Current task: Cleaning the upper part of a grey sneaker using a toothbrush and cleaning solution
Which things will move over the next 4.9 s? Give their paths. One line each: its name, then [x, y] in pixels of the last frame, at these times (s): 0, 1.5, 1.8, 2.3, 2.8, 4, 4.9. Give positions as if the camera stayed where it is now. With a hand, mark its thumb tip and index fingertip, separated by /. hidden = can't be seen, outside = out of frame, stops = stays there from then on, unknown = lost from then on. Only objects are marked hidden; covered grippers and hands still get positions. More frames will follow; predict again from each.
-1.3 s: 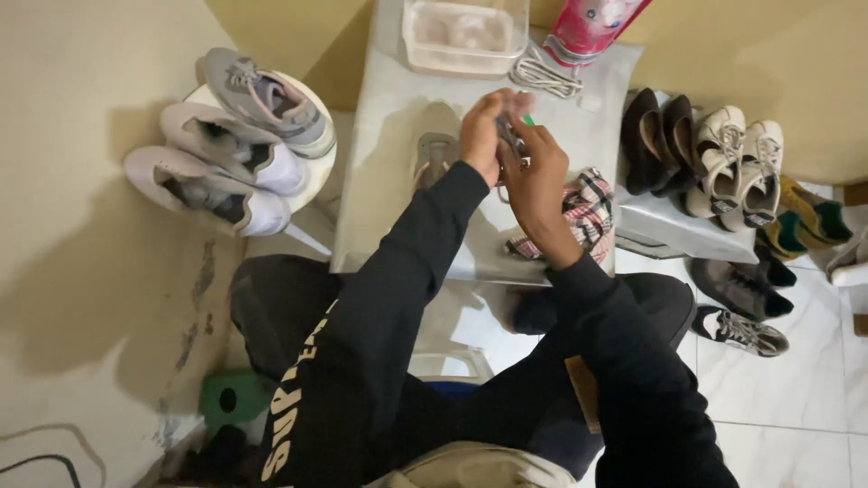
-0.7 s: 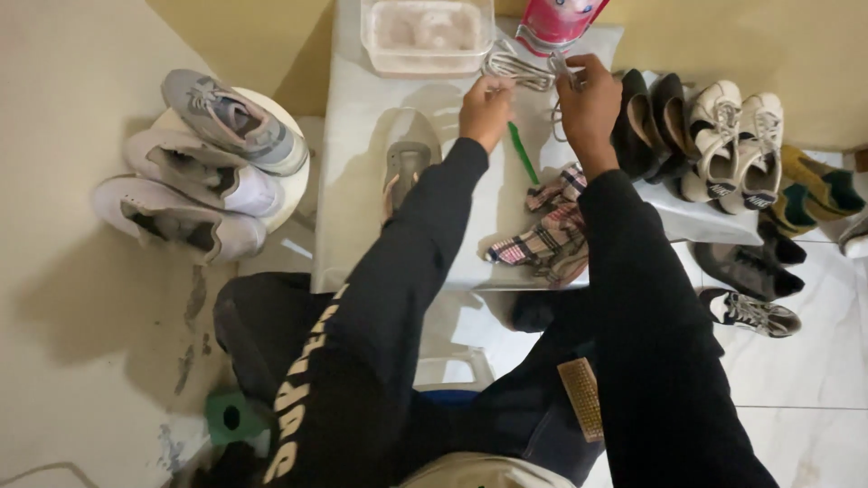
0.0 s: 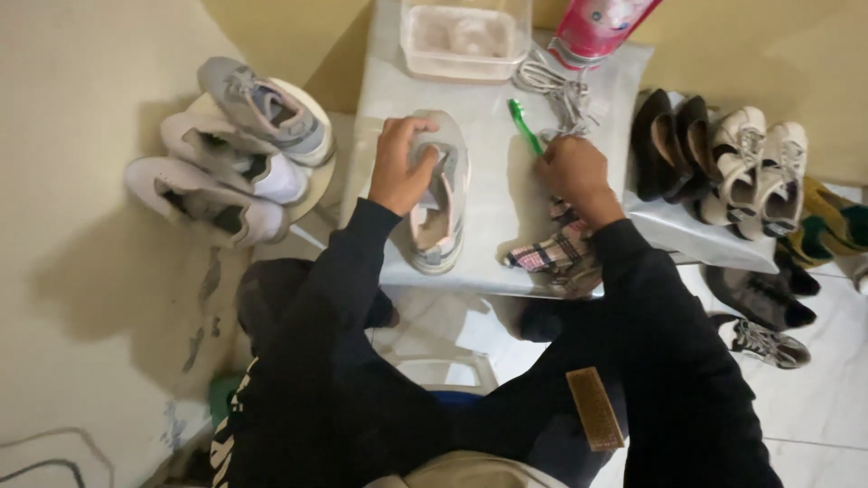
grey sneaker without laces: [439, 190] [438, 171] [443, 170] [442, 170] [443, 171] [447, 174] [445, 164]
green toothbrush: [526, 130] [454, 51] [461, 50] [473, 55] [469, 52] [460, 44] [462, 57]
left hand: [431, 149]/[433, 127] [412, 152]/[414, 142] [429, 173]/[443, 158] [432, 151]/[432, 138] [418, 179]/[409, 155] [436, 170]/[444, 158] [436, 216]/[433, 207]
right hand: [536, 159]/[548, 163] [506, 44]/[492, 48] [513, 46]/[499, 45] [513, 54]/[503, 50] [512, 55]/[507, 39] [503, 35]/[510, 32] [520, 60]/[522, 60]

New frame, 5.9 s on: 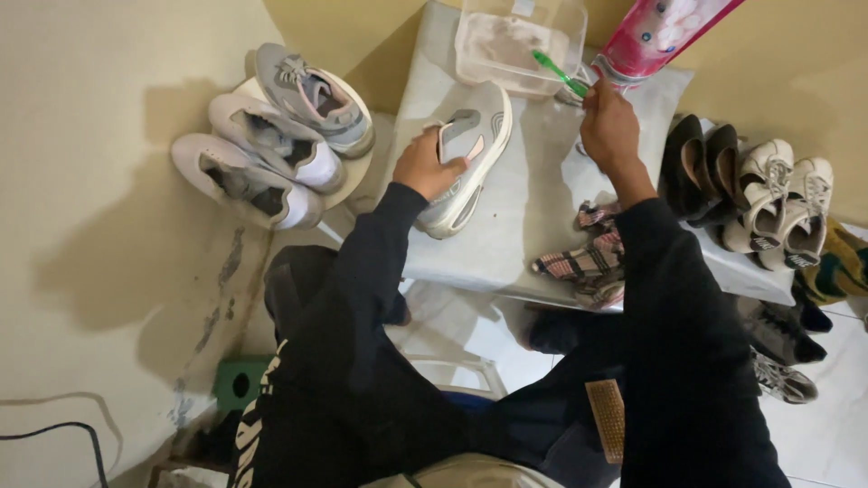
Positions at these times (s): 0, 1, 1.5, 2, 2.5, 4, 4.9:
grey sneaker without laces: [469, 157] [468, 159] [459, 158] [451, 155] stops
green toothbrush: [562, 75] [525, 132] [518, 145] [481, 183] [483, 180] [489, 150] [484, 164]
left hand: [466, 162]/[451, 138] [461, 141]/[458, 144] [466, 146]/[450, 134] [453, 144]/[446, 130] [452, 139]/[444, 128] stops
right hand: [591, 95]/[592, 96] [544, 139]/[563, 173] [535, 149]/[561, 180] [502, 187]/[515, 200] [504, 186]/[522, 195] [507, 159]/[524, 183] [505, 175]/[527, 198]

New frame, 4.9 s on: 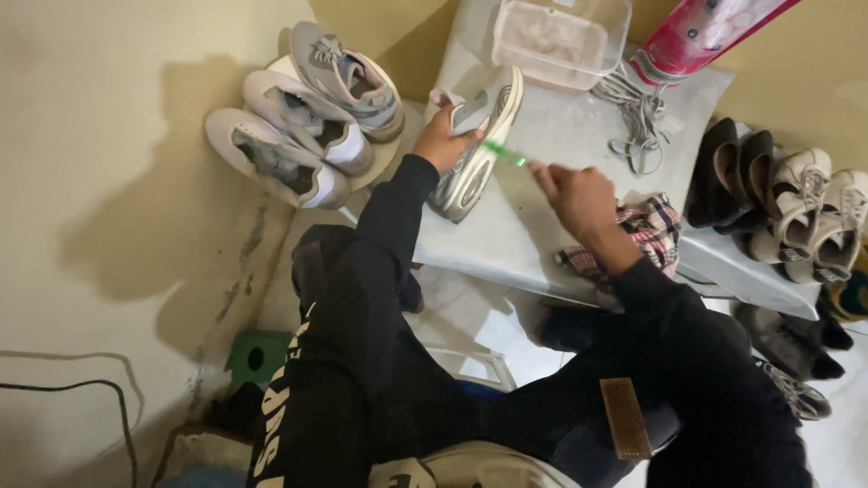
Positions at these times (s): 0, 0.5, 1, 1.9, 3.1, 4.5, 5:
grey sneaker without laces: [477, 142] [492, 145] [492, 147] [489, 146] [494, 144] stops
green toothbrush: [513, 157] [495, 202] [512, 186] [542, 149] [500, 191] [531, 170] [531, 179]
right hand: [534, 169]/[554, 193] [520, 208]/[545, 233] [530, 192]/[547, 216] [557, 157]/[574, 187] [522, 193]/[541, 215] [552, 177]/[569, 208] [551, 184]/[570, 215]

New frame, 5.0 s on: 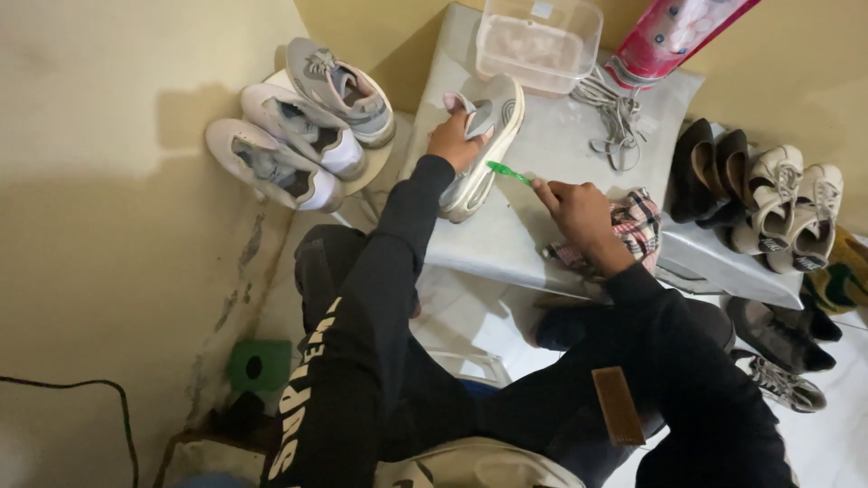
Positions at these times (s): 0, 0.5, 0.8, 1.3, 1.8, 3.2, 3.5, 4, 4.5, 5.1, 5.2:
grey sneaker without laces: [487, 146] [489, 147] [490, 147] [483, 147] [480, 147] [467, 147] [476, 145] stops
green toothbrush: [517, 175] [497, 199] [505, 194] [516, 156] [500, 182] [542, 93] [568, 32] [558, 66] [565, 59] [578, 65] [579, 68]
right hand: [536, 179]/[555, 208] [521, 200]/[546, 228] [524, 196]/[549, 222] [533, 165]/[540, 181] [514, 186]/[530, 208] [557, 111]/[569, 138] [586, 45]/[590, 40] [575, 49]/[576, 52] [590, 63]/[593, 65] [600, 77]/[597, 97] [601, 81]/[590, 108]

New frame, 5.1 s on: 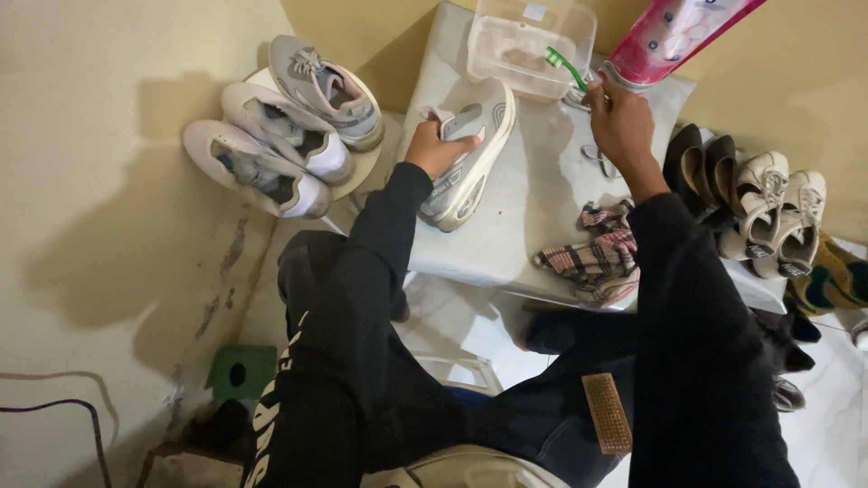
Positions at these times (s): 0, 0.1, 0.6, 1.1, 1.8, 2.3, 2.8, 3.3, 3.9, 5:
grey sneaker without laces: [472, 153] [472, 153] [485, 160] [488, 150] stops
green toothbrush: [571, 70] [572, 74] [561, 134] [528, 163] [541, 156] [511, 183] [525, 168] [547, 149] [536, 162] [522, 182]
left hand: [478, 140]/[466, 132] [480, 137]/[474, 130] [490, 143]/[458, 108] [487, 185]/[492, 146] [486, 185]/[494, 151] [488, 187]/[499, 149] [485, 185]/[495, 148] [490, 187]/[499, 150] [487, 189]/[488, 151] [491, 188]/[499, 155]
right hand: [594, 83]/[590, 103] [594, 88]/[583, 115] [578, 153]/[580, 168] [554, 191]/[541, 169] [550, 171]/[556, 173] [523, 196]/[529, 203] [540, 182]/[546, 186] [557, 160]/[563, 172] [547, 175]/[552, 183] [539, 190]/[546, 203]

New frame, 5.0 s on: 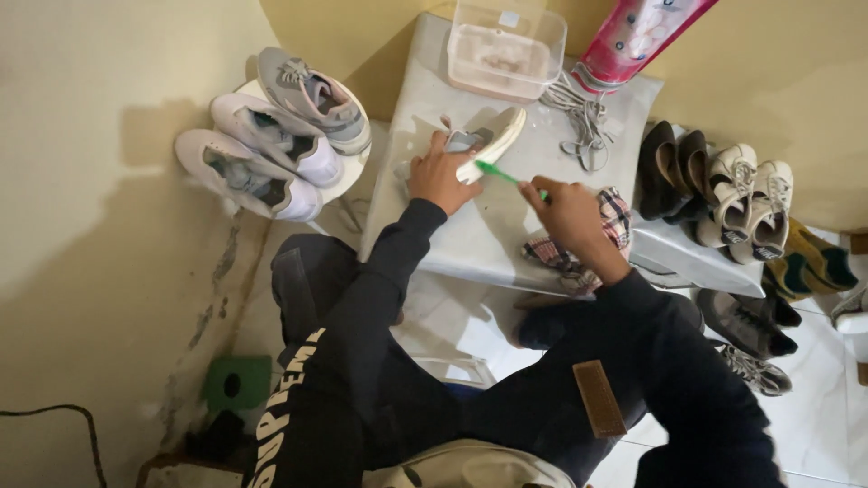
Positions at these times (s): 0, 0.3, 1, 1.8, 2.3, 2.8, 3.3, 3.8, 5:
green toothbrush: [506, 178] [499, 176] [482, 182] [512, 148] [519, 139] [489, 167] [524, 135] [516, 141] [517, 147]
left hand: [477, 184]/[483, 153] [472, 183]/[475, 161] [454, 153]/[462, 144] [472, 178]/[466, 144] [471, 180]/[474, 146] stops
right hand: [522, 184]/[530, 197] [513, 184]/[522, 198] [495, 188]/[508, 204] [525, 156]/[541, 177] [526, 147]/[543, 173] [506, 172]/[522, 200] [535, 145]/[551, 174] [527, 149]/[539, 180] [531, 157]/[544, 187]

